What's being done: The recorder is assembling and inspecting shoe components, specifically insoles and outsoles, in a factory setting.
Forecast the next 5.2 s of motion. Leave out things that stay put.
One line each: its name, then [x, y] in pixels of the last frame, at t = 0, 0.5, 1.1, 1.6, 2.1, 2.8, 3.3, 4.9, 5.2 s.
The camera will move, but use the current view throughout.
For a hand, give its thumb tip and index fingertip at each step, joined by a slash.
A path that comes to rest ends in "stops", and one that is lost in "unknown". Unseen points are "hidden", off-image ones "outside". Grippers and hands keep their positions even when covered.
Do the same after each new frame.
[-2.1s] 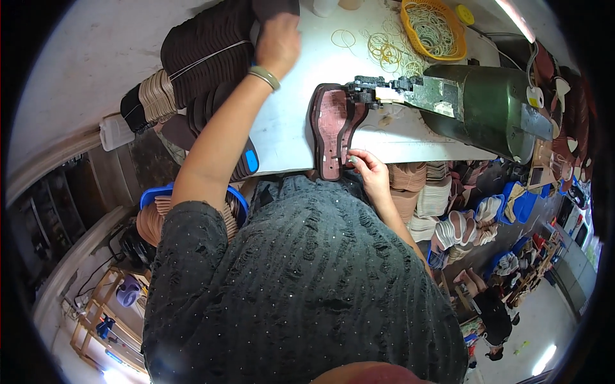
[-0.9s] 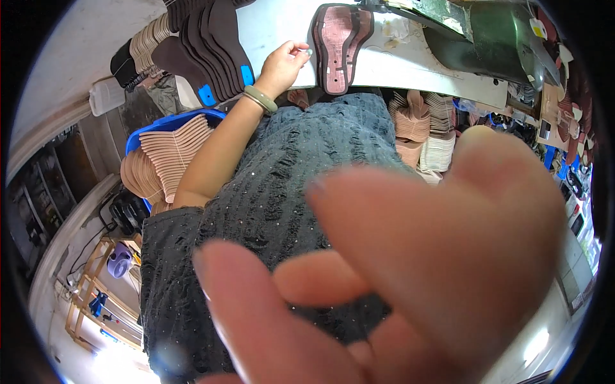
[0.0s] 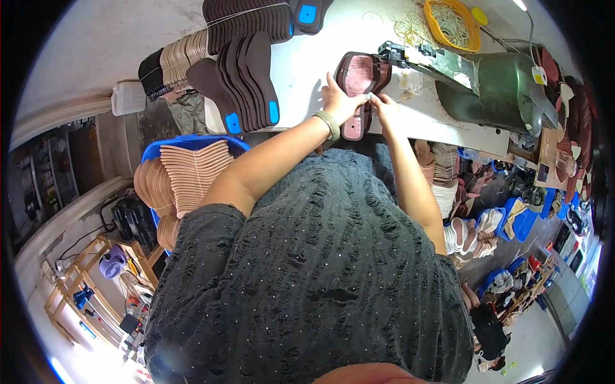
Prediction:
stack of brown insoles with pink undersides: [360, 91] [296, 83] [306, 88] [304, 85] [305, 86] [306, 76] [317, 75] outside outside
brown insole with blue heel and pink underside: hidden hidden hidden hidden hidden hidden hidden [268, 86] [344, 70]
left hand: [366, 99]/[323, 73] [298, 82]/[298, 84] [301, 91]/[292, 96] [296, 84]/[304, 89] [288, 83]/[289, 86] [285, 83]/[314, 78] [245, 98]/[243, 91] [216, 90]/[198, 95] [321, 73]/[325, 61]
right hand: [371, 96]/[376, 96] [307, 106]/[315, 84] [328, 106]/[339, 91] [321, 109]/[337, 86] [334, 100]/[331, 88] [309, 113]/[331, 76] [336, 105]/[344, 73] [268, 110]/[267, 103] [317, 107]/[315, 99]

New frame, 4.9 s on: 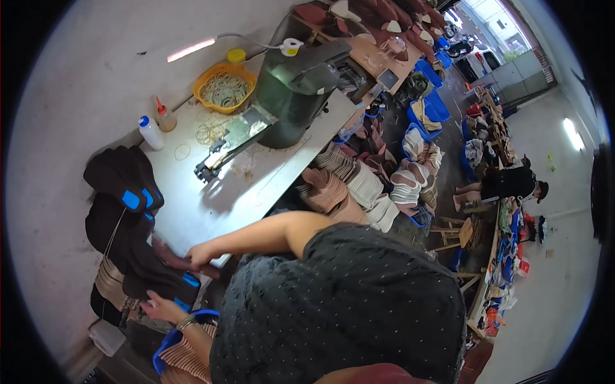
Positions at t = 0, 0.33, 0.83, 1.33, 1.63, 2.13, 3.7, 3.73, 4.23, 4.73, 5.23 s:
brown insole with blue heel and pink underside: [177, 259] [173, 239] [182, 229] [190, 206] [197, 176] [205, 164] [189, 174] [190, 175] [200, 180] [210, 173] [208, 170]
left hand: [153, 290]/[147, 302] [185, 232]/[181, 221] [187, 213]/[191, 201] [199, 194]/[203, 180] [211, 168]/[203, 134] [220, 163]/[214, 133] [203, 171]/[200, 163] [203, 171]/[199, 163] [207, 172]/[197, 164] [214, 166]/[196, 162] [202, 159]/[181, 166]
right hand: [192, 275]/[188, 270] [207, 252]/[203, 246] [215, 176]/[210, 173] [238, 188]/[236, 197] [235, 187]/[234, 198] [239, 178]/[235, 189] [220, 166]/[222, 177] [219, 167]/[221, 177] [218, 162]/[225, 170] [233, 178]/[230, 180] [236, 174]/[231, 174]

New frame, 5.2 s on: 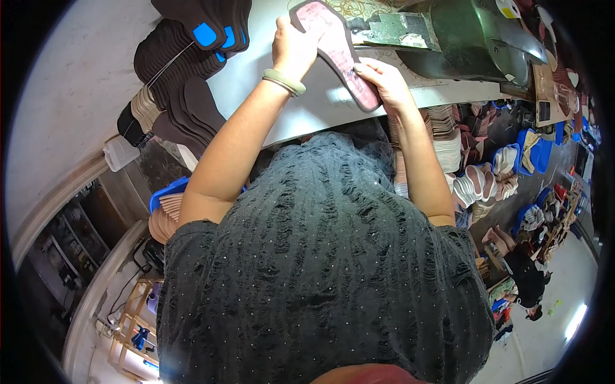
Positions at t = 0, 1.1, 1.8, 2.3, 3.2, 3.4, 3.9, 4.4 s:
brown insole with blue heel and pink underside: [336, 53] [246, 109] [238, 102] stops
brown insole with blue heel and pink underside: hidden hidden [206, 103] [206, 103] [214, 122] [241, 115] [311, 82] [334, 53]
left hand: [322, 27]/[291, 21] [234, 90]/[277, 91] [245, 101]/[229, 99] [217, 126]/[203, 117] [202, 137]/[207, 131] [227, 119]/[233, 107] [305, 67]/[317, 44] [347, 47]/[349, 18]
right hand: [355, 69]/[348, 63] [296, 70]/[286, 72] [324, 102]/[322, 98] [293, 111]/[296, 115] [233, 155]/[229, 139] [264, 135]/[257, 127] [342, 102]/[337, 105] [348, 74]/[340, 82]

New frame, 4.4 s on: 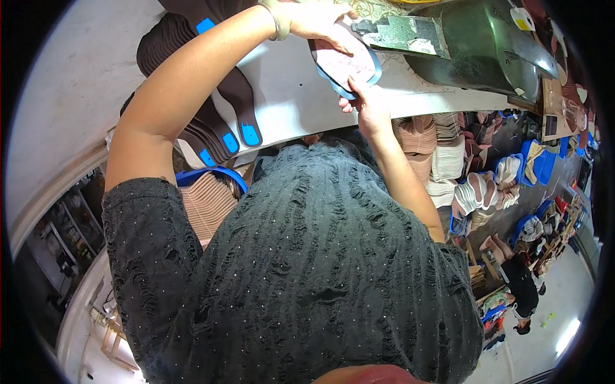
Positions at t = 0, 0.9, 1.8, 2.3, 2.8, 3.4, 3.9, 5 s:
brown insole with blue heel and pink underside: [339, 55] [315, 40] [309, 67] [335, 69] [341, 64] [233, 94] [239, 106] [239, 106]
brown insole with blue heel and pink underside: hidden hidden hidden hidden hidden [203, 102] [208, 103] [287, 109]
left hand: [352, 50]/[357, 19] [334, 31]/[347, 23] [328, 44]/[323, 27] [342, 40]/[332, 18] [325, 26]/[302, 12] [224, 124]/[202, 120] [213, 135]/[212, 123] [276, 106]/[289, 84]
right hand: [353, 78]/[344, 85] [346, 46]/[336, 57] [345, 51]/[345, 60] [340, 83]/[337, 79] [349, 75]/[344, 65] [256, 116]/[258, 99] [221, 128]/[223, 104] [328, 74]/[321, 72]

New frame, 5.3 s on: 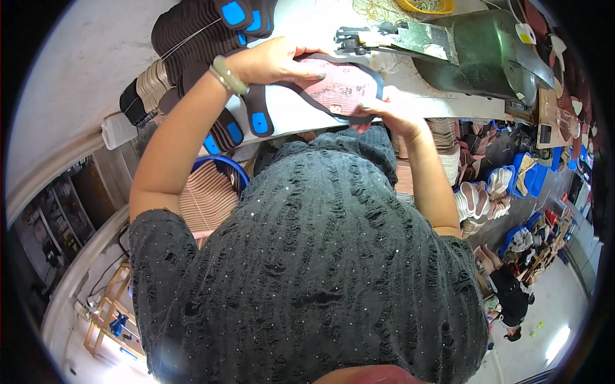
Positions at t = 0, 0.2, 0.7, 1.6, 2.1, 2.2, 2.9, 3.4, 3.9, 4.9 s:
brown insole with blue heel and pink underside: [325, 84] [343, 55] [367, 44] [347, 31] [336, 42] [335, 46] [365, 64] [371, 58] [271, 86] [279, 62]
brown insole with blue heel and pink underside: hidden hidden hidden hidden hidden hidden hidden hidden [199, 90] [230, 106]
left hand: [322, 76]/[336, 58] [357, 48]/[366, 29] [371, 38]/[374, 24] [370, 30]/[385, 24] [358, 27]/[363, 17] [356, 29]/[359, 18] [363, 45]/[352, 23] [356, 29]/[334, 6] [250, 82]/[223, 73] [220, 102]/[226, 93]
right hand: [364, 96]/[355, 104] [357, 84]/[351, 92] [373, 65]/[360, 75] [371, 43]/[364, 55] [361, 42]/[357, 54] [362, 42]/[359, 53] [372, 69]/[366, 69] [367, 73]/[362, 63] [303, 95]/[305, 83] [249, 129]/[253, 129]

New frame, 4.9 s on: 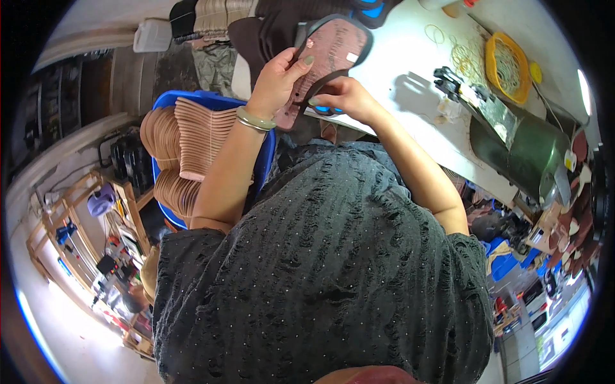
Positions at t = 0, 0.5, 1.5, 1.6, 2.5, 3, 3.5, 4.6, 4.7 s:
brown insole with blue heel and pink underside: [319, 69] [415, 97] [459, 100] [458, 100] [454, 76] [439, 72] [432, 97] [386, 89] [382, 88]
left hand: [309, 59]/[316, 54] [414, 88]/[426, 80] [472, 103]/[475, 95] [467, 100]/[472, 90] [473, 81]/[479, 85] [464, 78]/[471, 72] [448, 89]/[450, 62] [347, 53]/[332, 44] [329, 57]/[317, 50]
right hand: [315, 101]/[316, 102] [449, 109]/[447, 93] [439, 116]/[423, 114] [441, 116]/[425, 114] [455, 90]/[439, 95] [451, 91]/[438, 98] [452, 101]/[443, 105] [384, 103]/[386, 95] [384, 101]/[388, 93]

